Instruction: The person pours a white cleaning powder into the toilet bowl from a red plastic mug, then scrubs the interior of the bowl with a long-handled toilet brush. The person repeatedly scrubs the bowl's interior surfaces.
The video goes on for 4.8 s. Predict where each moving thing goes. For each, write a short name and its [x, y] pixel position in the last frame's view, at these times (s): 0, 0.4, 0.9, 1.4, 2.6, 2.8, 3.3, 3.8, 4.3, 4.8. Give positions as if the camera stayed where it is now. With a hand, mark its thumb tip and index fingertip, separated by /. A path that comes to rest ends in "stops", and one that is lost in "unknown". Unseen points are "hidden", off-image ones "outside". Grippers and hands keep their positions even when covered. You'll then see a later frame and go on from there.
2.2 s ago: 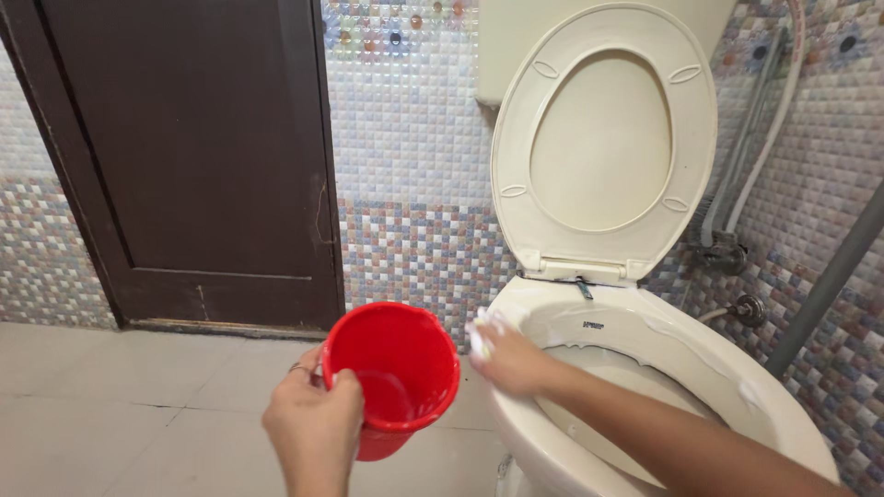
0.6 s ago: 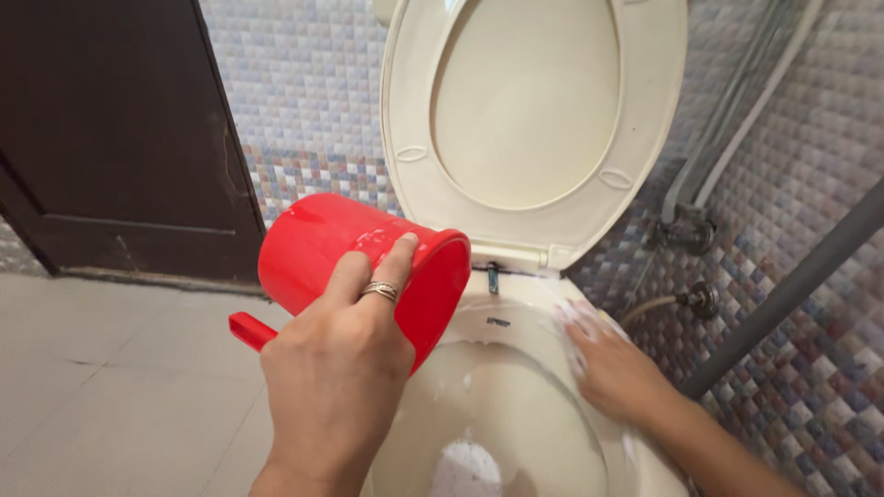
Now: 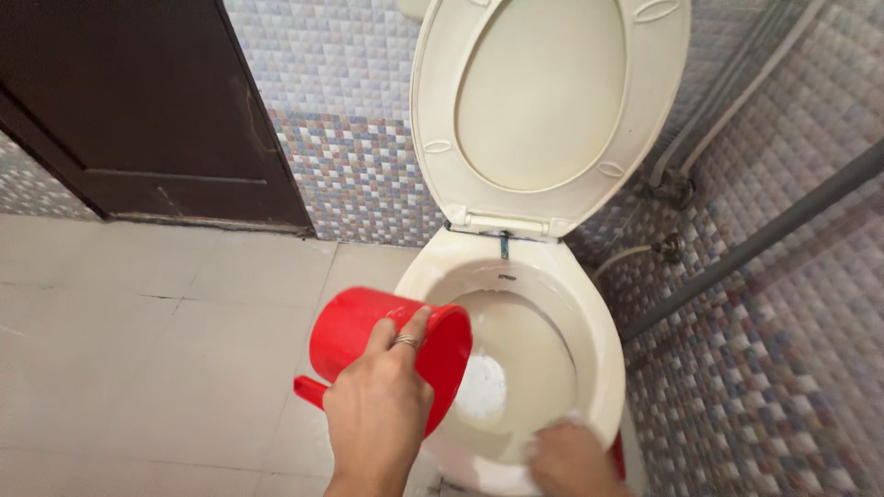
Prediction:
red plastic mug: [389, 352] [358, 372] [353, 378] [423, 354] [501, 287] [474, 250] outside outside outside outside
yellow and green sponge: hidden hidden hidden hidden [563, 262] [486, 279] [509, 39] hidden hidden hidden
left hand: [398, 373]/[420, 302] [364, 389]/[394, 316] [354, 392]/[384, 319] [409, 379]/[423, 302] [456, 321]/[444, 277] [438, 284]/[421, 256] outside/[446, 6] outside/[495, 1] [526, 35]/[537, 75] [620, 258]/[610, 276]
right hand: [530, 456]/[538, 456] [557, 445]/[559, 435] [470, 451]/[477, 425] [604, 365]/[584, 326] [578, 245]/[570, 245] [503, 194]/[506, 188] [559, 82]/[548, 56] outside outside [701, 65]/[652, 75]

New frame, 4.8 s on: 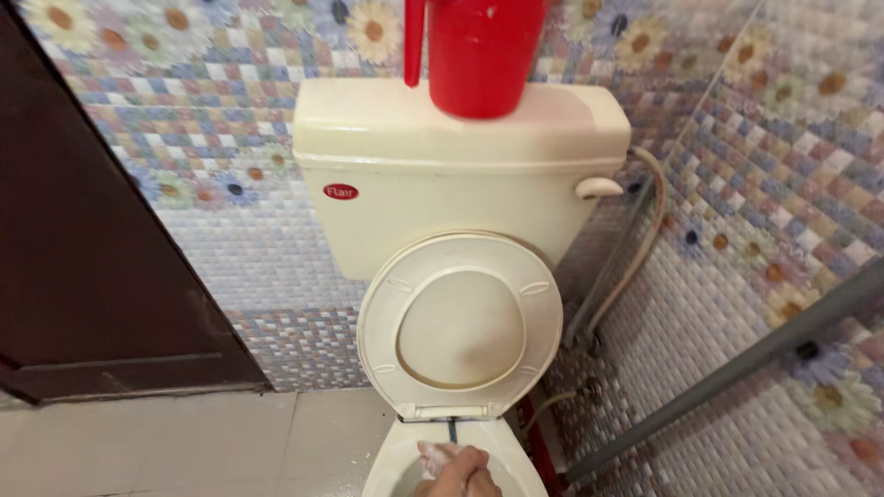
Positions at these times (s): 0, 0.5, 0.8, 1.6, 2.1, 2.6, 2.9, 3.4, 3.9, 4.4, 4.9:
gray long-handled toilet brush: [605, 269] [605, 269] [605, 269] [598, 276] [590, 373] outside outside outside outside outside outside
left hand: [500, 455]/[499, 460] [513, 431]/[519, 434] [540, 357]/[554, 371] [557, 309]/[574, 324] [570, 333]/[612, 372] outside outside outside outside outside outside
right hand: [506, 401]/[481, 396] [527, 436]/[529, 437] [579, 310]/[572, 312] [594, 269]/[597, 271] [612, 379]/[606, 349] outside outside outside outside outside outside

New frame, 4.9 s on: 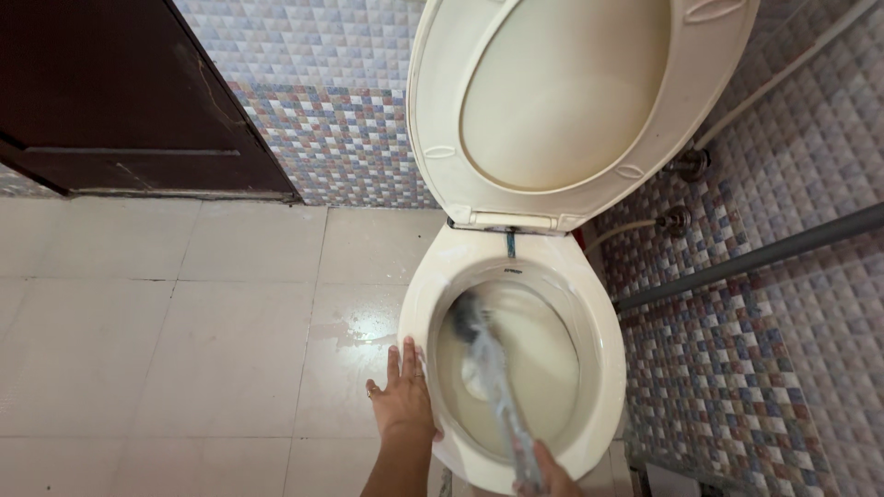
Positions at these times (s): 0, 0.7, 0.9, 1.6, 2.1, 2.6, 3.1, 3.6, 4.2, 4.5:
gray long-handled toilet brush: [503, 400] [499, 407] [517, 407] [524, 383] [514, 435] [539, 450] [516, 457] [518, 439] [555, 441] [510, 408]
left hand: [431, 445]/[414, 348] [434, 420]/[413, 355] [418, 403]/[400, 366] [389, 438]/[383, 395] [390, 438]/[386, 388] [398, 442]/[403, 388] [406, 440]/[417, 387] [422, 439]/[421, 391] [434, 461]/[419, 414] [435, 467]/[419, 419]
right hand: [511, 451]/[513, 425] [487, 411]/[483, 397] [509, 414]/[499, 400] [522, 387]/[516, 382] [513, 445]/[504, 446] [548, 473]/[544, 422] [531, 496]/[535, 453] [543, 468]/[522, 441] [573, 457]/[549, 418] [516, 426]/[506, 396]

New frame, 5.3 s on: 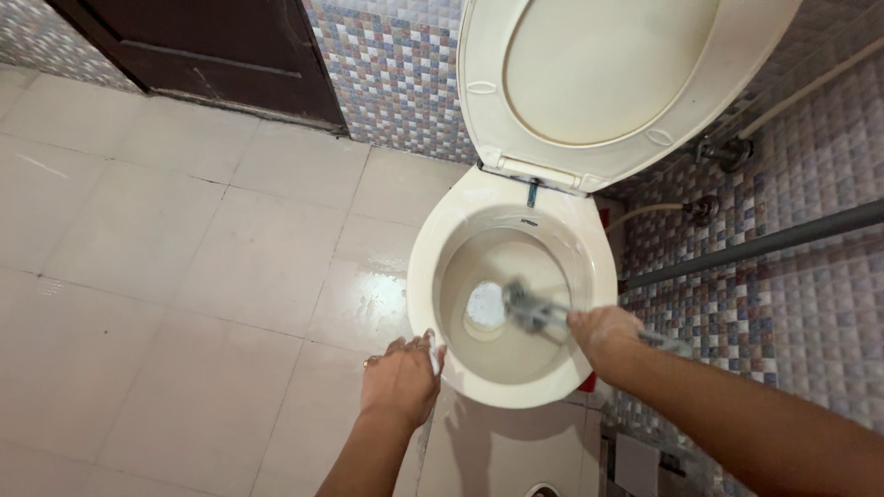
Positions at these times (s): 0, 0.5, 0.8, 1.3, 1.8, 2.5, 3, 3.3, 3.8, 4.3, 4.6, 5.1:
gray long-handled toilet brush: [580, 323] [604, 314] [615, 348] [644, 317] [638, 342] [566, 379] [588, 354] [508, 320] [528, 367] [520, 361] [514, 333] [553, 322]
left hand: [439, 356]/[426, 338] [413, 369]/[414, 372] [408, 370]/[413, 354] [406, 373]/[421, 334] [413, 368]/[428, 330] [420, 369]/[434, 333] [420, 368]/[436, 331] [417, 364]/[430, 332] [418, 351]/[433, 314] [439, 371]/[424, 287] [435, 384]/[427, 285] [430, 389]/[427, 294]
right hand: [594, 359]/[595, 334] [644, 334]/[611, 307] [656, 372]/[624, 338] [703, 357]/[668, 321] [711, 387]/[666, 343] [605, 408]/[580, 371] [612, 380]/[602, 357] [506, 323]/[505, 325] [531, 379]/[517, 371] [519, 386]/[517, 379] [517, 353]/[521, 341] [558, 333]/[549, 328]

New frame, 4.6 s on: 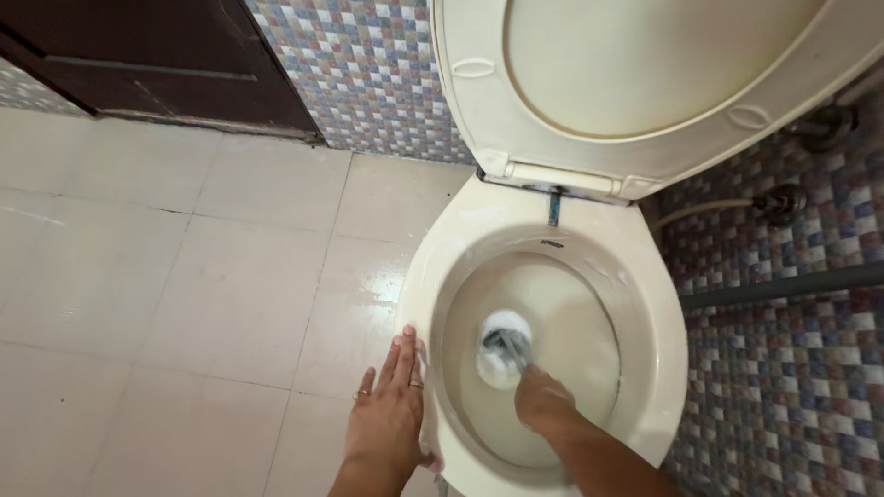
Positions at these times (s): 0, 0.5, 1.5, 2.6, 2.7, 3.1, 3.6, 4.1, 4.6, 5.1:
gray long-handled toilet brush: [528, 367] [577, 379] [522, 412] [580, 397] [579, 411] [555, 435] [592, 399] [566, 432] [604, 409] [557, 425]
right hand: [532, 393]/[536, 376] [584, 393]/[573, 386] [510, 413]/[507, 426] [576, 408]/[573, 428] [589, 438]/[573, 429] outside/[579, 436] [595, 480]/[622, 492] outside/[626, 474] [612, 479]/[624, 479] outside/[618, 470]

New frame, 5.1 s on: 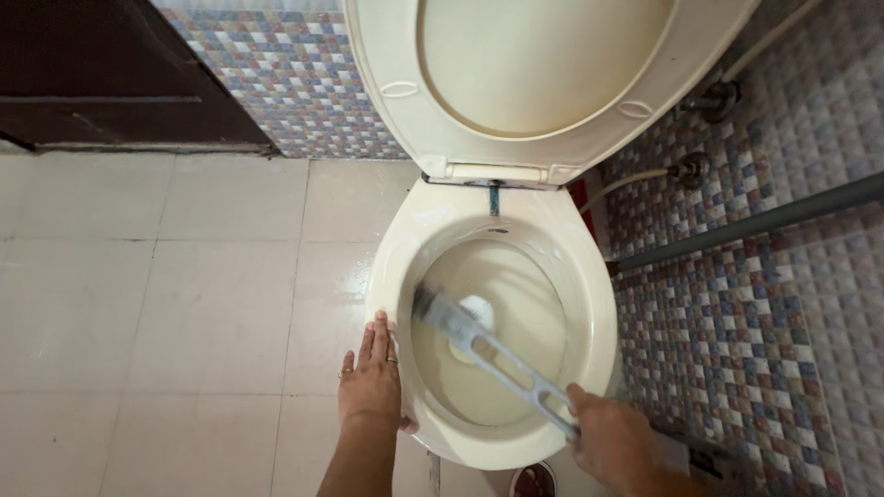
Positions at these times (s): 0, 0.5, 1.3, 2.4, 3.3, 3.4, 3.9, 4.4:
gray long-handled toilet brush: [522, 377] [518, 353] [520, 343] [501, 363] [539, 401] [528, 386] [525, 372] [516, 396]
left hand: [402, 437]/[388, 324] [406, 409]/[387, 315] [394, 352]/[397, 323] [375, 350]/[382, 309] [372, 346]/[380, 305] [373, 346]/[382, 305] [376, 345]/[389, 308] [373, 344]/[383, 303]
right hand: [574, 435]/[576, 405] [549, 412]/[566, 388] [501, 411]/[521, 417] [477, 399]/[491, 399] [597, 445]/[588, 419] [578, 436]/[572, 404] [500, 432]/[515, 439] [561, 463]/[563, 422]

